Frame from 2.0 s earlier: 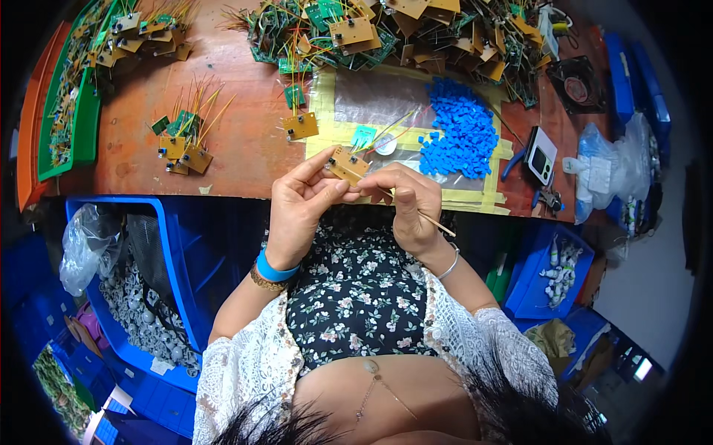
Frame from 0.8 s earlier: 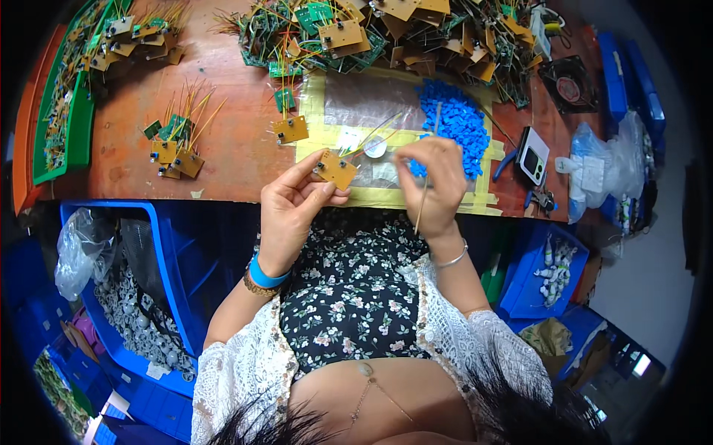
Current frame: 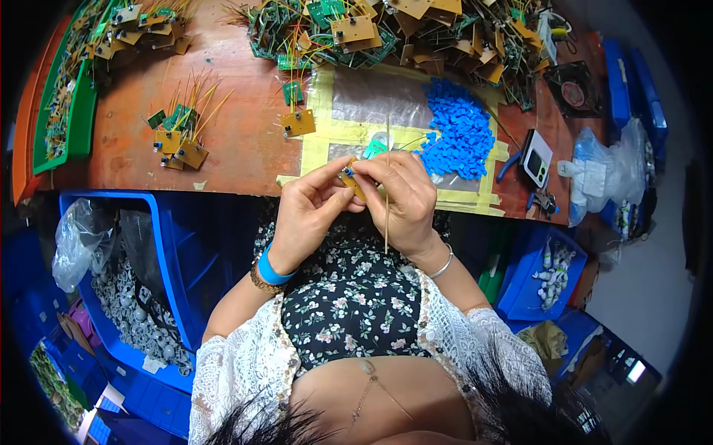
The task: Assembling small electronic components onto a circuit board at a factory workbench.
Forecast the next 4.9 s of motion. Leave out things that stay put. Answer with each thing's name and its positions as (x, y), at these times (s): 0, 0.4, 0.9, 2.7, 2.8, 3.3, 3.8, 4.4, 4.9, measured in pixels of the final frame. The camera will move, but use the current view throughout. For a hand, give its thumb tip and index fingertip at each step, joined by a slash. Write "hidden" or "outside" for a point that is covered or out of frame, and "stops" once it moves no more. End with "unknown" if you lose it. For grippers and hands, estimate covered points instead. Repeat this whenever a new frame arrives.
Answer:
thin wooden applicator stick: (387, 187) (382, 187) (407, 189) (390, 202) (389, 203) (446, 201) (443, 145) (408, 198) (385, 189)
tan wired circuit board: (353, 181) (351, 187) (169, 146) stops
tan wired circuit board: (297, 123) (297, 123) (297, 123) (341, 169) (341, 169) (328, 163) (335, 167) (346, 171) (349, 181)
small blue button cap: hidden hidden hidden hidden hidden hidden hidden (366, 178) (347, 172)
left hand: (352, 189)/(355, 155) (342, 178)/(351, 158) (160, 149)/(155, 131) (336, 182)/(332, 149) (336, 182)/(332, 149) (327, 178)/(322, 143) (331, 180)/(326, 144) (344, 185)/(340, 150) (348, 190)/(348, 156)
right hand: (362, 178)/(364, 163) (361, 180)/(359, 169) (378, 171)/(379, 154) (387, 187)/(353, 186) (381, 189)/(352, 188) (414, 166)/(410, 157) (432, 139)/(432, 130) (379, 177)/(381, 169) (362, 178)/(360, 168)

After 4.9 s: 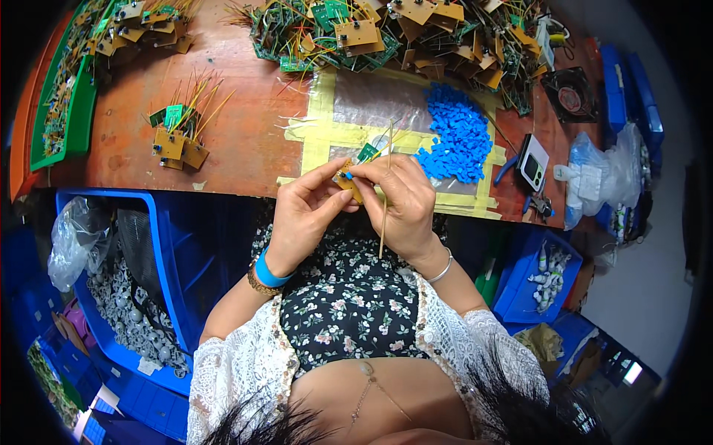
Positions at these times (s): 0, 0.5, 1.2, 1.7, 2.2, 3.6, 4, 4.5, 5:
thin wooden applicator stick: (385, 191) (383, 191) (413, 188) (418, 197) (421, 194) (422, 187) (415, 206) (403, 209) (441, 168)
tan wired circuit board: (350, 184) (348, 186) (166, 147) (173, 144) stops
tan wired circuit board: hidden hidden hidden hidden hidden (312, 162) (345, 165) (356, 171) (342, 173)
tangled clump of green and tan circuit boards: (320, 33) (320, 33) (320, 33) (329, 35) (322, 67) stops
left hand: (349, 193)/(349, 158) (349, 193)/(351, 159) (154, 150)/(148, 132) (298, 0)/(289, 1) (269, 1)/outside (309, 161)/(307, 140) (340, 173)/(339, 148) (352, 183)/(349, 152) (342, 187)/(338, 152)
right hand: (363, 181)/(362, 171) (359, 182)/(358, 173) (379, 170)/(381, 154) (388, 175)/(389, 161) (394, 174)/(395, 160) (420, 162)/(398, 167) (431, 195)/(378, 190) (398, 196)/(371, 188) (429, 151)/(434, 144)

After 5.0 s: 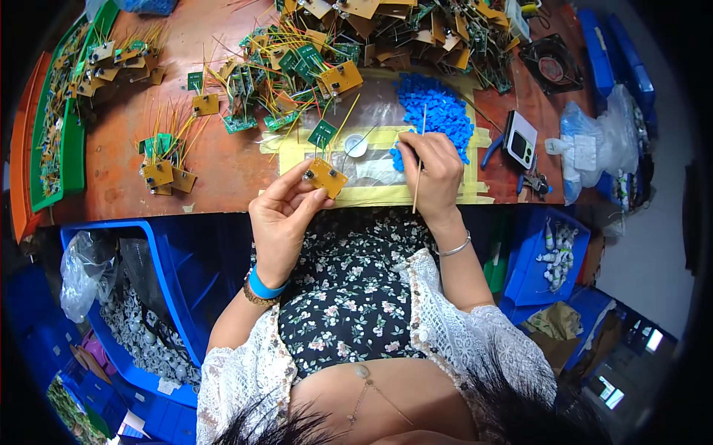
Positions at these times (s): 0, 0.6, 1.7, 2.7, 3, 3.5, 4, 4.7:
thin wooden applicator stick: (420, 159) (368, 200) (370, 206) (395, 199) (397, 199) (417, 189) (400, 180) (372, 205)
tan wired circuit board: (325, 178) (337, 178) (331, 195) (150, 176) stops
tan wired circuit board: (205, 105) (205, 105) (205, 105) (205, 105) (208, 103) (181, 129) (288, 174) (321, 178)
left hand: (321, 192)/(313, 159) (333, 194)/(334, 163) (319, 187)/(328, 169) (215, 104)/(201, 102) (213, 105)/(198, 106) (183, 133)/(165, 110) (278, 175)/(272, 155) (320, 191)/(313, 159)
right hand: (406, 144)/(409, 136) (348, 196)/(341, 186) (344, 188)/(339, 181) (364, 187)/(361, 176) (366, 184)/(363, 173) (409, 166)/(381, 157) (392, 157)/(376, 161) (361, 196)/(338, 192)

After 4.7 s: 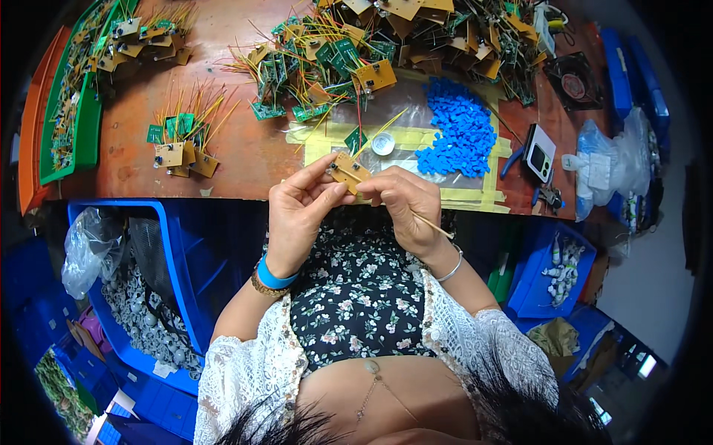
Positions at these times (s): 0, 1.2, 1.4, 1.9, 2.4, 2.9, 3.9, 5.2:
thin wooden applicator stick: (397, 204) (427, 194) (395, 182) (392, 189) (384, 198) (404, 197) (418, 195) (429, 181)
tan wired circuit board: (349, 172) (357, 173) (358, 177) (357, 184) (351, 186) (164, 156) (169, 150) (169, 150)
tan wired circuit board: hidden hidden hidden hidden hidden hidden (236, 120) (303, 168)
left hand: (343, 186)/(338, 153) (348, 185)/(345, 153) (352, 188)/(353, 154) (353, 190)/(354, 157) (340, 180)/(350, 164) (153, 159)/(149, 149) (249, 121)/(236, 100) (299, 170)/(294, 146)
right hand: (388, 194)/(363, 188) (394, 171)/(398, 168) (366, 177)/(369, 167) (368, 177)/(366, 168) (361, 184)/(357, 176) (375, 179)/(373, 169) (391, 176)/(390, 167) (426, 155)/(401, 160)

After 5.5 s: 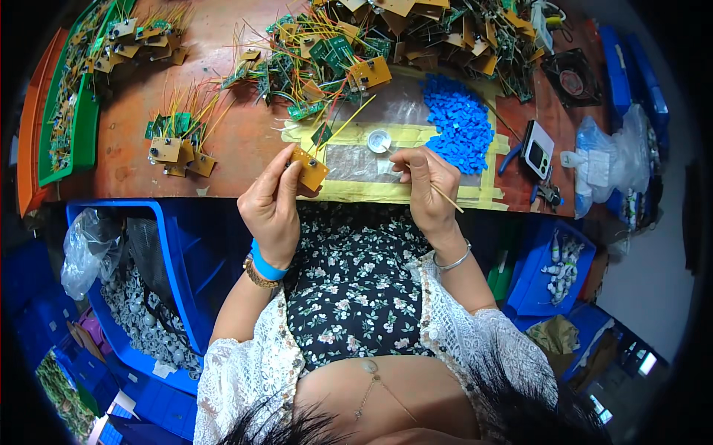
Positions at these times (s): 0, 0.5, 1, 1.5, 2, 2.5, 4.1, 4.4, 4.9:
thin wooden applicator stick: (423, 178) (394, 202) (390, 206) (442, 172) (428, 186) (383, 198) stops
tan wired circuit board: (308, 170) (343, 170) (343, 169) (336, 167) (348, 170) (349, 176) (347, 189) stops
small blue button cap: hidden hidden hidden (416, 152) (395, 157) hidden (339, 178) stops
left hand: (296, 166)/(296, 145) (337, 184)/(331, 149) (338, 185)/(331, 149) (333, 184)/(326, 147) (343, 185)/(336, 150) (352, 189)/(349, 153) (340, 183)/(345, 159) stops
right hand: (416, 152)/(398, 159) (409, 194)/(360, 191) (362, 200)/(357, 192) (426, 158)/(429, 148) (403, 161)/(404, 155) (363, 179)/(356, 165) stops

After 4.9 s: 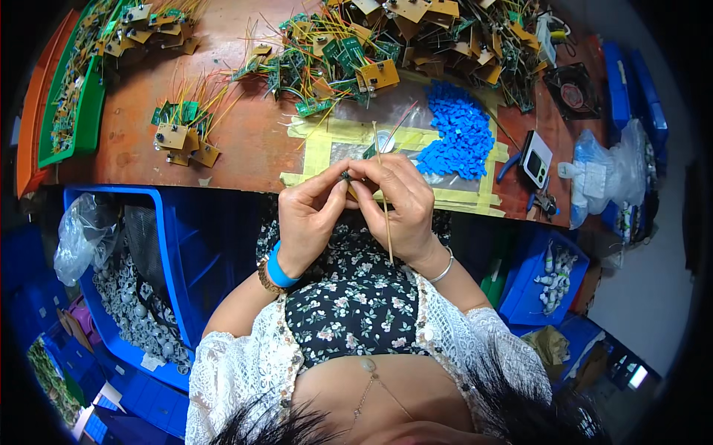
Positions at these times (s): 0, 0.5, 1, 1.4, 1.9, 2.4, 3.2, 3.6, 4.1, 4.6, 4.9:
thin wooden applicator stick: (383, 195) (383, 194) (384, 194) (381, 203) (383, 195) (395, 205) (416, 206) (417, 185) (424, 175) (401, 165) (390, 160)
tan wired circuit board: (351, 187) (350, 187) (350, 185) (333, 183) (174, 138) hidden hidden hidden hidden hidden hidden
small bunch of wired circuit boards: (184, 133) (184, 133) (184, 133) (184, 133) (184, 133) (181, 125) (157, 127) (116, 119) (105, 39) (95, 44) (95, 44)
left hand: (345, 183)/(354, 158) (346, 183)/(354, 159) (340, 182)/(351, 159) (311, 177)/(316, 154) (197, 144)/(186, 129) (217, 131)/(182, 108) (184, 132)/(156, 115) (134, 121)/(111, 115) (128, 46)/(112, 26) (118, 62)/(91, 51) (191, 141)/(163, 139)
right hand: (363, 182)/(359, 163) (361, 182)/(360, 163) (361, 184)/(360, 162) (353, 187)/(350, 166) (356, 185)/(352, 165) (369, 188)/(367, 168) (394, 175)/(394, 161) (402, 161)/(402, 144) (404, 151)/(406, 132) (381, 145)/(377, 128) (369, 147)/(363, 128)

